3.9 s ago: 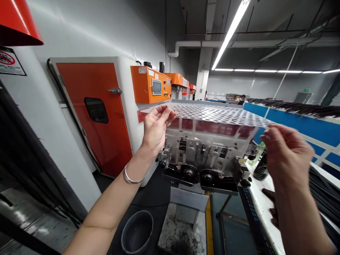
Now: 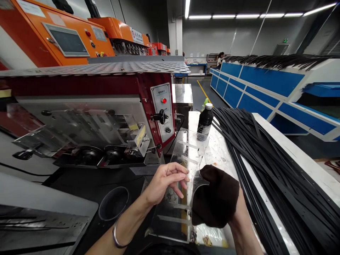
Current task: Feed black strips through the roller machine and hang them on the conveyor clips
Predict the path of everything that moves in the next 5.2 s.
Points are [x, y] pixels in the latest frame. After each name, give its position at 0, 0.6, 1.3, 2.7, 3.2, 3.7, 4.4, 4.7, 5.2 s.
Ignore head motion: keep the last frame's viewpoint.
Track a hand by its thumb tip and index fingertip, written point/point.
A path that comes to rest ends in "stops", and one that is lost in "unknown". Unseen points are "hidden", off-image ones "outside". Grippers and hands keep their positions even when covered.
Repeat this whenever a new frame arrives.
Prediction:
left hand: [186, 175]/[188, 174] [184, 175]/[187, 174] [193, 183]/[194, 180] [189, 179]/[191, 177] [189, 176]/[191, 175] [193, 180]/[194, 177] [191, 181]/[193, 178] [190, 180]/[192, 177] [183, 174]/[187, 172]

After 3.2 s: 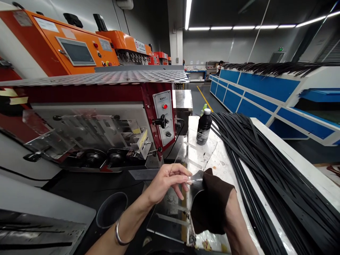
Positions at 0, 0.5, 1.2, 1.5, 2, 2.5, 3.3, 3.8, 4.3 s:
clear acrylic guard plate: [183, 188] [185, 188] [185, 186] [184, 186] [180, 183] [181, 192] [180, 201] [184, 203] [182, 205]
dark brown cloth: [211, 202] [211, 203] [213, 201] [214, 201] [215, 200] [216, 202] [217, 206] [220, 211] [216, 210]
left hand: [189, 178]/[191, 178] [192, 182]/[193, 180] [190, 182]/[193, 180] [190, 182]/[191, 179] [183, 176]/[186, 174] [184, 178]/[187, 177] [187, 187]/[190, 186] [191, 190]/[194, 189] [189, 192]/[192, 191]

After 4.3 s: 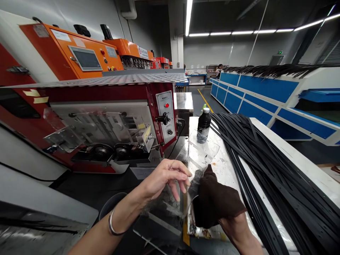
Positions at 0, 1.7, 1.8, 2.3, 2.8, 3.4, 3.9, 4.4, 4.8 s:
clear acrylic guard plate: [182, 190] [178, 170] [181, 172] [195, 176] [190, 182] [192, 183] [190, 183] [189, 183] [181, 186]
left hand: [188, 178]/[191, 178] [181, 173]/[185, 170] [182, 173]/[185, 171] [191, 187]/[194, 182] [193, 185]/[195, 183] [195, 185]/[197, 183] [193, 185]/[195, 182] [192, 184]/[194, 182] [184, 177]/[187, 175]

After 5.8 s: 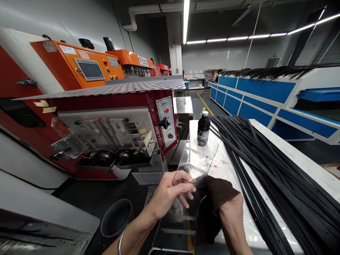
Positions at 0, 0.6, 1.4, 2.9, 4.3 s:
clear acrylic guard plate: [187, 191] [187, 192] [179, 188] [182, 193] [182, 191]
left hand: [193, 186]/[194, 185] [191, 186]/[194, 185] [182, 180]/[186, 180] [181, 177]/[184, 175] [186, 177]/[188, 175]
right hand: [210, 185]/[208, 187] [210, 194]/[211, 187] [216, 189]/[214, 185] [217, 185]/[218, 175] [208, 188]/[206, 191]

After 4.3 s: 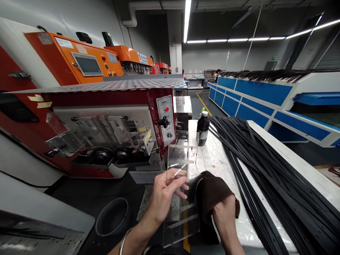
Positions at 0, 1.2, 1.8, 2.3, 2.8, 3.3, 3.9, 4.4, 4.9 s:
dark brown cloth: [215, 198] [215, 198] [210, 204] [214, 200] [213, 202] [212, 203] [212, 204] [212, 202] [212, 201]
left hand: [186, 177]/[187, 175] [186, 179]/[189, 177] [183, 178]/[185, 177] [182, 178]/[185, 176] [189, 186]/[191, 184] [184, 185]/[187, 182] [186, 188]/[188, 185] [187, 186]/[189, 183] [187, 185]/[190, 183]
right hand: [207, 188]/[204, 191] [208, 191]/[206, 186] [208, 188]/[206, 183] [214, 188]/[211, 182] unknown

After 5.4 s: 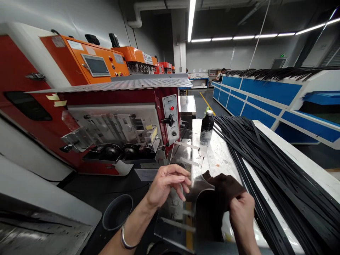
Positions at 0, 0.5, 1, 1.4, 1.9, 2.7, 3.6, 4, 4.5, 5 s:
clear acrylic guard plate: [183, 191] [182, 189] [185, 189] [185, 192] [190, 192] [191, 194] [186, 188] [190, 186] [190, 183] [187, 188]
dark brown cloth: [219, 200] [214, 205] [216, 194] [217, 192] [218, 199] [218, 201] [217, 189] [216, 190] [216, 188] [214, 187]
left hand: [185, 180]/[190, 177] [179, 184]/[184, 182] [185, 179]/[189, 178] [190, 180]/[192, 180] [196, 186]/[197, 184] [197, 189]/[199, 187] [191, 174]/[193, 173] [194, 176]/[197, 175] [195, 176]/[198, 176] [190, 173]/[193, 173]
right hand: [222, 189]/[223, 195] [217, 192]/[218, 187] [228, 188]/[227, 188] [237, 183]/[226, 180] [209, 188]/[208, 185] [211, 189]/[211, 191] [214, 181]/[212, 182] [213, 171]/[210, 181] [209, 172]/[209, 181] [212, 178]/[211, 185]

